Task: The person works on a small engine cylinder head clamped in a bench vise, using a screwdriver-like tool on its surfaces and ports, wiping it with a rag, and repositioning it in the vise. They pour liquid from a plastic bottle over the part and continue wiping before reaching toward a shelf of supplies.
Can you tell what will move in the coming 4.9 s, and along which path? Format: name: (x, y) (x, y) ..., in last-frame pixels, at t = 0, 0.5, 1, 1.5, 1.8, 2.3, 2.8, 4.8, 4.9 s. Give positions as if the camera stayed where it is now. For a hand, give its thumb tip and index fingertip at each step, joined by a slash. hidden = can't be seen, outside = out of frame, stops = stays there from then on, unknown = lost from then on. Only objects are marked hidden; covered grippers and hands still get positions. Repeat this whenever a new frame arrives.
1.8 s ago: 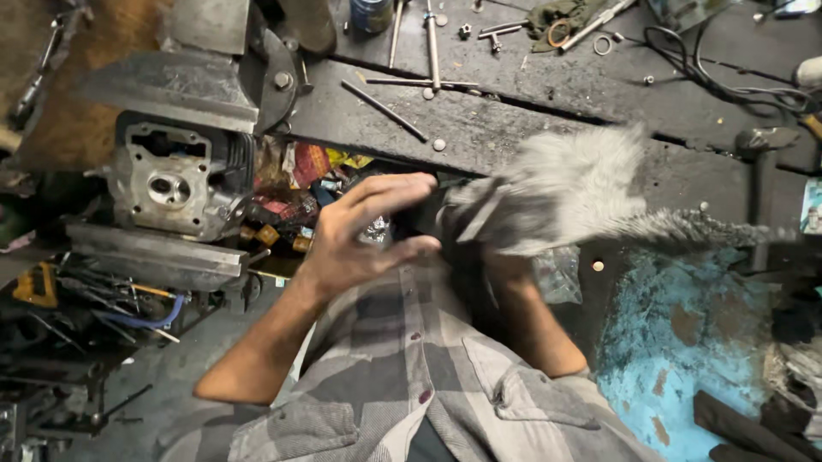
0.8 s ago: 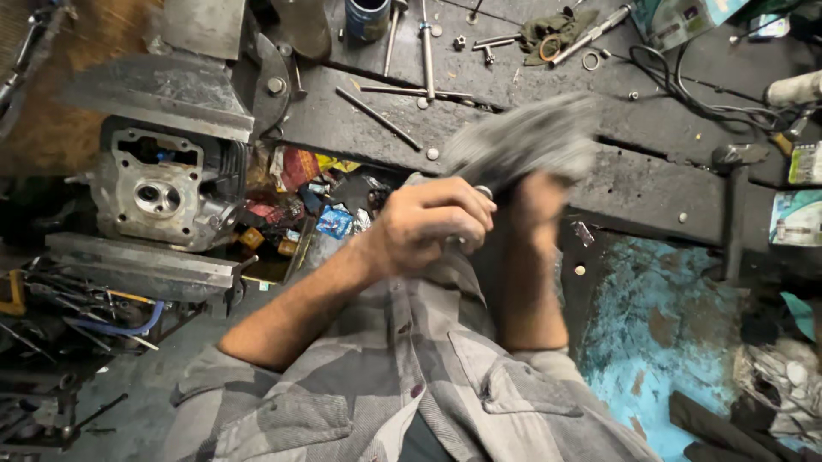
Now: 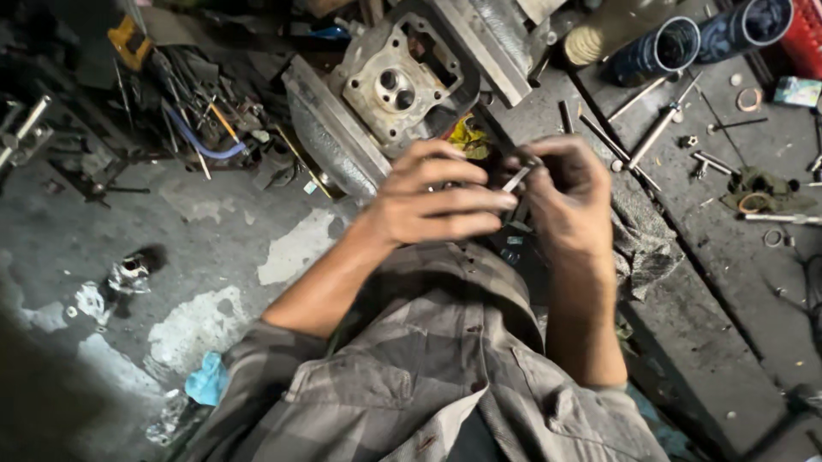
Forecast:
steel engine valve: (519, 176) (418, 72) (393, 85) (393, 85) (395, 82) (394, 86) (385, 81) hidden hidden
left hand: (488, 221)/(491, 221) (271, 58)/(268, 44) (346, 55)/(368, 59) (351, 61)/(371, 56) (331, 81)/(356, 68) (342, 69)/(365, 55) (348, 56)/(371, 47) (340, 146)/(333, 126) (349, 161)/(339, 145)
right hand: (533, 159)/(530, 140) (426, 74)/(438, 68) (403, 101)/(420, 107) (388, 117)/(409, 105) (396, 120)/(411, 98) (399, 126)/(410, 98) (418, 115)/(414, 70) unknown

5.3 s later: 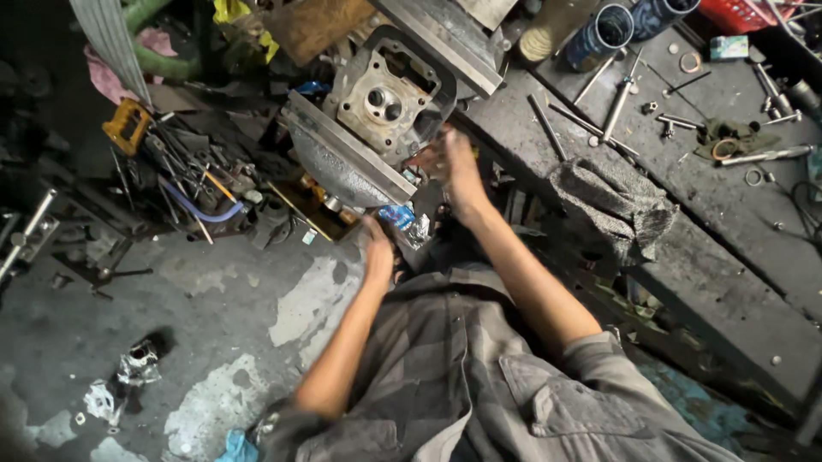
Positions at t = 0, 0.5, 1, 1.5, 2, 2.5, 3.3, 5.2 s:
engine cylinder head: (388, 96) (386, 96) (401, 103) (453, 167) (521, 249) (479, 181) (400, 107) (414, 131)
sliding steel vise jaw: (344, 157) (342, 150) (341, 157) (335, 154) (335, 154) (335, 154) (335, 154) (352, 182)
steel vise handle: (357, 216) (271, 147) (328, 216) (307, 234) hidden hidden hidden (261, 160)
left hand: (388, 216)/(372, 206) (285, 140)/(257, 123) (298, 223)/(345, 200) (292, 234)/(308, 224) (487, 214)/(484, 204) (442, 208)/(420, 196) (427, 169)/(420, 159) (163, 175)/(202, 163)
right hand: (462, 117)/(452, 110) (421, 132)/(418, 128) (430, 137)/(413, 133) (497, 185)/(480, 166) (549, 204)/(530, 195) (516, 118)/(478, 133) (454, 120)/(440, 98) (504, 182)/(488, 176)

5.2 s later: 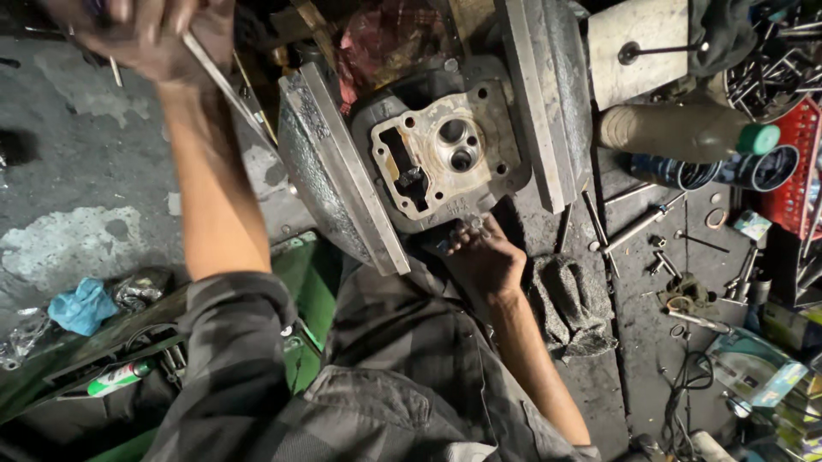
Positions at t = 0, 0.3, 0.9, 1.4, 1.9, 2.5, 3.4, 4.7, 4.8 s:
steel engine valve: (652, 51) (652, 51) (585, 78) (532, 99) (464, 112) (459, 105) (451, 101) hidden hidden
steel vise handle: (225, 87) (286, 203) (329, 262) hidden hidden hidden hidden hidden hidden
left hand: (43, 44)/(124, 54) (156, 347)/(233, 309) (398, 307)/(382, 267) (431, 161)/(438, 140) (447, 154)/(456, 141) (448, 142)/(455, 119) (444, 139)/(449, 118) (458, 136)/(471, 119) (458, 141)/(469, 119)
right hand: (494, 239)/(482, 218) (502, 234)/(496, 210) (669, 0)/outside (527, 106)/(570, 54) (475, 117)/(486, 99) (478, 105)/(484, 81) (493, 136)/(456, 97) (464, 112)/(471, 59) (487, 109)/(490, 46)

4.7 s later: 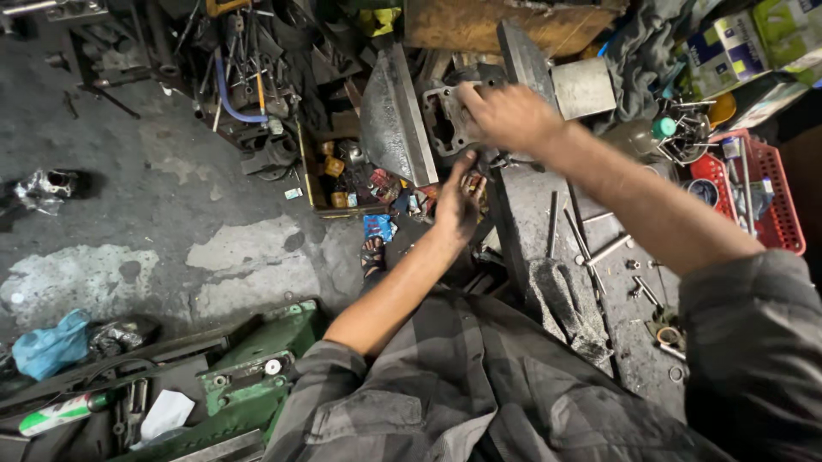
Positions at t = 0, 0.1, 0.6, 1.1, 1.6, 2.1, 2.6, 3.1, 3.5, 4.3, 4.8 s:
grey knitted rag: (568, 308) (568, 308) (568, 308) (568, 308) (575, 327) (674, 398) stops
steel engine valve: hidden hidden (528, 265) (488, 320) (523, 317) (548, 304) (570, 295) (575, 293) (572, 291) (674, 266) (685, 326)
left hand: (470, 155)/(478, 155) (470, 157)/(477, 155) (379, 297)/(359, 297) (488, 312)/(474, 312) (517, 319)/(501, 333) (539, 302)/(527, 291) (566, 296)/(567, 287) (572, 289)/(577, 282) (568, 289)/(572, 283) (645, 252)/(662, 253) (671, 318)/(699, 323)
right hand: (477, 121)/(482, 92) (492, 114)/(494, 81) (527, 245)/(525, 227) (504, 315)/(510, 304) (573, 348)/(588, 329) (682, 312)/(705, 299) (674, 231)/(678, 224) (654, 231)/(659, 226) (651, 232)/(662, 225) (739, 316)/(689, 249) (652, 371)/(665, 293)

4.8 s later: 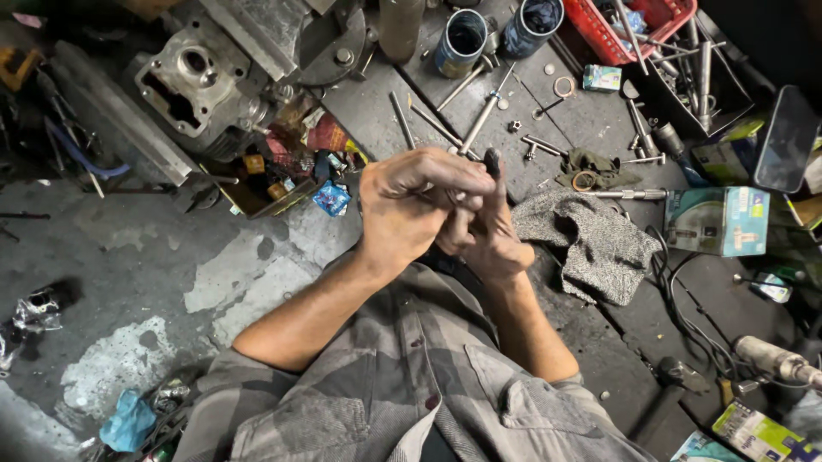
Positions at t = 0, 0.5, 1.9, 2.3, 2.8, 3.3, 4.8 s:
steel engine valve: (473, 195) (455, 215) (435, 139) (449, 133) (425, 126) (427, 141) (462, 251)
left hand: (467, 191)/(474, 188) (453, 192)/(458, 189) (458, 156)/(429, 147) (465, 151)/(430, 142) (447, 142)/(416, 139) (458, 153)/(427, 152) (462, 240)/(434, 237)
right hand: (502, 246)/(496, 153) (449, 248)/(488, 161) (466, 185)/(475, 119) (453, 188)/(497, 91) (460, 178)/(474, 110) (453, 195)/(485, 106) (499, 275)/(484, 170)

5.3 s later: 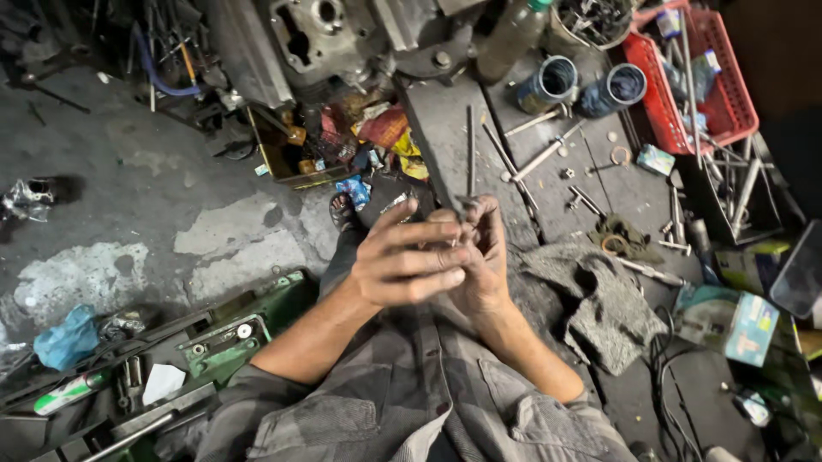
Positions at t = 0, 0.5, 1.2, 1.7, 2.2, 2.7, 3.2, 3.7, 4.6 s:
steel engine valve: (462, 225) (292, 41) outside (334, 34) (336, 35) (336, 35) (336, 35) hidden hidden
thin dark tube: (470, 150) (470, 150) (470, 150) (470, 150) (470, 150) (496, 189) (415, 160) (383, 110) hidden
left hand: (448, 259)/(448, 259) (287, 138)/(299, 141) (243, 33)/(240, 42) (242, 29)/(243, 37) (219, 23)/(227, 31) (389, 175)/(401, 155) (371, 185)/(383, 167) (329, 109)/(348, 23) (331, 102)/(359, 4)
right hand: (462, 242)/(475, 219) (364, 71)/(391, 31) (362, 45)/(357, 16) (393, 109)/(383, 92) (461, 176)/(491, 156) (485, 199)/(498, 198) (433, 160)/(425, 162) (371, 112)/(369, 115) (358, 130)/(361, 99)

